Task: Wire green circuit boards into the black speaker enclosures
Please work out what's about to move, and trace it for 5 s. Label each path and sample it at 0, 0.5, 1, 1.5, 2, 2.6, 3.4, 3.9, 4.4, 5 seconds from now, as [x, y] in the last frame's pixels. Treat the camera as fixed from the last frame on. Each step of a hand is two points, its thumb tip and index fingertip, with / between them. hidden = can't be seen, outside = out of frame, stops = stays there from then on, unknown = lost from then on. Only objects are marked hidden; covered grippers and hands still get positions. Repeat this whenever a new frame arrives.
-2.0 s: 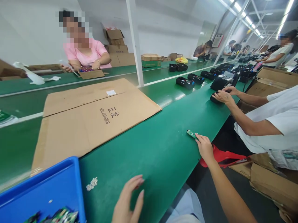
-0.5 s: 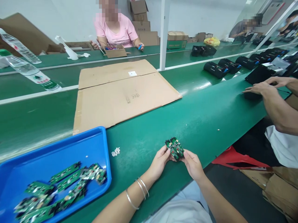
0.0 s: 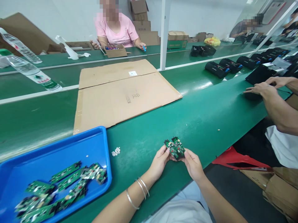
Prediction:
pair of green circuit boards: [175, 148] [175, 148] [176, 149] [173, 147] [178, 149] [174, 149] [173, 149] [189, 135] [212, 126] [216, 128]
left hand: [172, 149]/[175, 147] [170, 148]/[174, 147] [175, 152]/[176, 148] [175, 151]/[175, 150] [172, 149]/[175, 149] [173, 151]/[174, 151] [176, 153]/[173, 151] [177, 153]/[175, 148] [176, 155]/[177, 152] [177, 157]/[179, 155]
right hand: [185, 151]/[177, 150] [186, 151]/[179, 148] [186, 152]/[182, 147] [181, 156]/[176, 149] [190, 150]/[190, 143] [181, 154]/[178, 150] [180, 157]/[176, 152] [198, 143]/[194, 136] [214, 131]/[213, 126] [234, 134]/[228, 129]

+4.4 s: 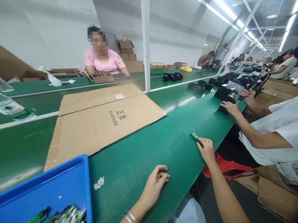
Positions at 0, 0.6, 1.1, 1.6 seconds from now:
left hand: [166, 174]/[167, 170] [167, 176]/[168, 173] [168, 180]/[170, 177] [146, 164]/[144, 161]
right hand: [198, 143]/[197, 138] [210, 144]/[206, 139] unknown

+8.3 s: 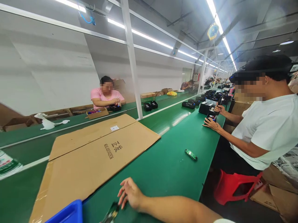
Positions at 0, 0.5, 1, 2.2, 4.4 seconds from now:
green circuit board: hidden [121, 195] [120, 199] [121, 206] [132, 195]
right hand: [124, 181]/[121, 186] [119, 182]/[122, 187] [117, 186]/[121, 191] [120, 193]/[122, 198] [112, 150]/[111, 147]

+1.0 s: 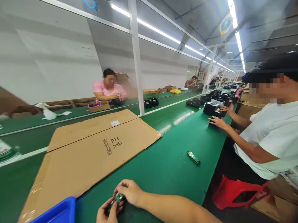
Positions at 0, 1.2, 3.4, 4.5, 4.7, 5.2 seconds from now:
green circuit board: [116, 201] [116, 207] [129, 196] [106, 220] [110, 222] outside
black speaker enclosure: hidden hidden [115, 148] [151, 188] stops
right hand: [113, 187]/[117, 192] [116, 194]/[117, 199] [110, 146]/[110, 143] [137, 220]/[129, 215] [122, 211]/[120, 217] [135, 189]/[133, 190]

